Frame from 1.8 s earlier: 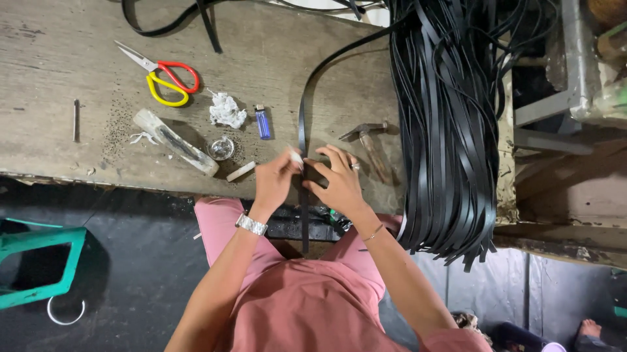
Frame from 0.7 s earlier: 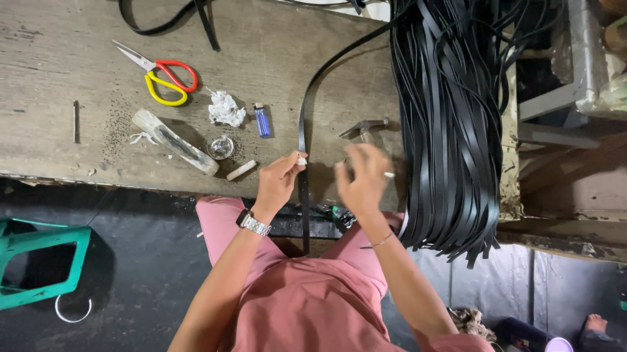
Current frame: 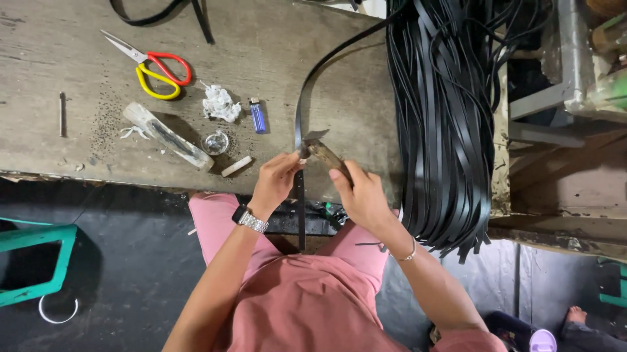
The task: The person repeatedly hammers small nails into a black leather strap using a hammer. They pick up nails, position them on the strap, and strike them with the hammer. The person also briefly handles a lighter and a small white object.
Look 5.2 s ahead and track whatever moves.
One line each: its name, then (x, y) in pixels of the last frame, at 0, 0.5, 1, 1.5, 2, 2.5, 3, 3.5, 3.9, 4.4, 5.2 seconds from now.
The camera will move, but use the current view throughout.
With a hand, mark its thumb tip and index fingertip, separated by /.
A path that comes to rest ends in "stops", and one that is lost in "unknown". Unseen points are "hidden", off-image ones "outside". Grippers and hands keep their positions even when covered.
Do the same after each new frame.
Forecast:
wooden-handled hammer: (329, 158) (346, 148) (362, 136) (362, 136) (362, 136) (367, 134) (351, 164) (365, 135) stops
single black leather strap: (306, 83) (305, 83) (305, 80) (313, 87) (313, 89) (314, 87) (312, 87) (316, 84) (317, 82) (326, 87) (325, 90)
metal punch with white wrapping: (302, 160) (303, 159) (300, 159) (288, 149) (292, 150) (301, 158) (301, 159) (302, 159) (301, 157) (292, 147) (303, 155)
left hand: (297, 165)/(302, 147) (296, 166)/(301, 152) (300, 163)/(303, 151) (286, 152)/(284, 139) (296, 154)/(296, 140) (299, 163)/(305, 149) (296, 164)/(303, 149) (298, 164)/(304, 150) (301, 161)/(303, 149) (292, 152)/(290, 138) (298, 161)/(302, 143)
right hand: (330, 177)/(339, 177) (347, 166)/(354, 158) (310, 170)/(310, 146) (298, 185)/(304, 161) (297, 188)/(303, 160) (362, 146)/(373, 147) (355, 186)/(355, 180) (365, 150)/(376, 142) (299, 175)/(307, 153) (298, 180)/(304, 158) (366, 144)/(381, 138)

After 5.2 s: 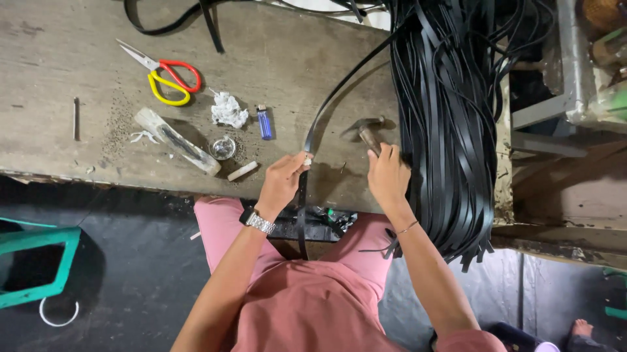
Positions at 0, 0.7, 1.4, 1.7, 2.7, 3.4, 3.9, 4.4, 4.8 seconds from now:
wooden-handled hammer: (371, 141) (331, 164) (366, 144) (366, 144) (366, 144) (331, 154) (358, 146) (374, 145) (374, 145)
single black leather strap: (330, 99) (327, 100) (330, 94) (333, 95) (336, 95) (335, 96) (334, 97) (337, 96) (343, 103)
metal punch with white wrapping: (308, 161) (308, 164) (305, 160) (283, 142) (304, 154) (309, 159) (306, 157) (291, 149) (291, 171)
left hand: (302, 167)/(307, 150) (302, 168)/(309, 155) (304, 164)/(307, 153) (283, 146)/(280, 131) (304, 160)/(305, 145) (302, 163)/(310, 146) (303, 165)/(304, 146) (296, 151)/(290, 140) (293, 174)/(296, 164)
right hand: (370, 152)/(384, 146) (333, 188)/(345, 185) (303, 176)/(310, 152) (301, 180)/(309, 158) (329, 161)/(338, 146) (330, 174)/(344, 167) (353, 161)/(366, 151) (309, 155)/(315, 153) (318, 153)/(318, 155)

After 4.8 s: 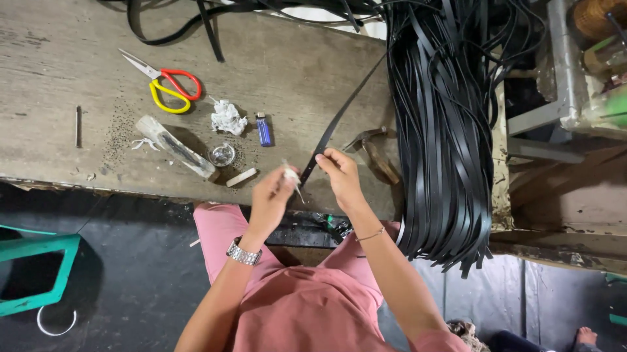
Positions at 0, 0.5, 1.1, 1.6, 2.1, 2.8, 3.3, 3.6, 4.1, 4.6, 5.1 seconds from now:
wooden-handled hammer: (373, 153) (373, 153) (373, 153) (373, 153) (373, 153) (373, 153) (373, 153) (373, 148) (338, 164) (374, 148) (378, 150)
single black leather strap: (342, 110) (304, 101) (300, 101) (297, 98) (299, 95) stops
metal punch with white wrapping: (291, 177) (303, 208) (300, 204) (283, 160) (290, 156) (292, 156) (300, 164) (301, 166) (302, 168) (303, 168) (294, 156)
left hand: (294, 179)/(296, 170) (310, 213)/(306, 203) (306, 210)/(302, 204) (288, 162)/(280, 150) (294, 158)/(285, 146) (294, 160)/(287, 147) (300, 168)/(302, 154) (299, 171)/(301, 154) (298, 173)/(302, 160) (300, 172)/(304, 158) (293, 159)/(297, 149)
right hand: (318, 158)/(318, 161) (292, 136)/(285, 142) (301, 193)/(296, 179) (293, 193)/(298, 161) (294, 193)/(299, 162) (295, 194)/(300, 163) (359, 161)/(367, 145) (370, 158)/(381, 154) (336, 183)/(343, 174) (370, 158)/(382, 147) (297, 183)/(305, 163)

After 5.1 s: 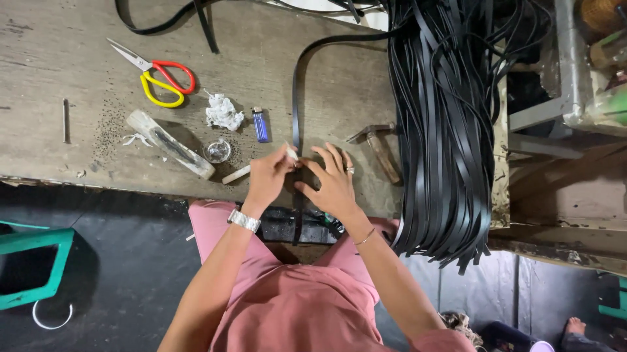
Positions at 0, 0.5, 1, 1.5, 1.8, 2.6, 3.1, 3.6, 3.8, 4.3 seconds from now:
wooden-handled hammer: (378, 150) (378, 150) (378, 150) (377, 146) (366, 141) (351, 144) (369, 148) stops
metal punch with white wrapping: (292, 154) (287, 151) (288, 151) (297, 160) (299, 159) (299, 161) (276, 150) (271, 169) (278, 162) (280, 154)
left hand: (291, 158)/(295, 147) (288, 154)/(286, 141) (287, 154)/(289, 145) (297, 164)/(299, 148) (296, 166)/(298, 150) (293, 169)/(297, 151) (276, 152)/(281, 143) (275, 171)/(271, 163) (284, 171)/(277, 159) (300, 155)/(311, 163)
right hand: (295, 182)/(303, 161) (295, 189)/(304, 167) (295, 189)/(303, 165) (372, 159)/(388, 145) (359, 152)/(363, 147) (345, 159)/(357, 148) (295, 189)/(312, 161) (297, 189)/(301, 176) (303, 191)/(301, 184) (335, 190)/(322, 167)

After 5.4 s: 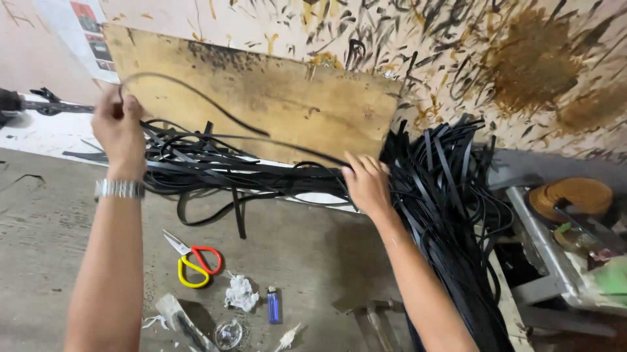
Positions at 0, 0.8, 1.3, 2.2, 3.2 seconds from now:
single black leather strap: (201, 132) (267, 179) (267, 179) (267, 179) hidden
metal punch with white wrapping: (287, 338) (287, 338) (287, 340) outside outside
left hand: (129, 95)/(134, 91) outside outside outside outside
right hand: (346, 168)/(346, 154) outside outside/(286, 338) outside outside

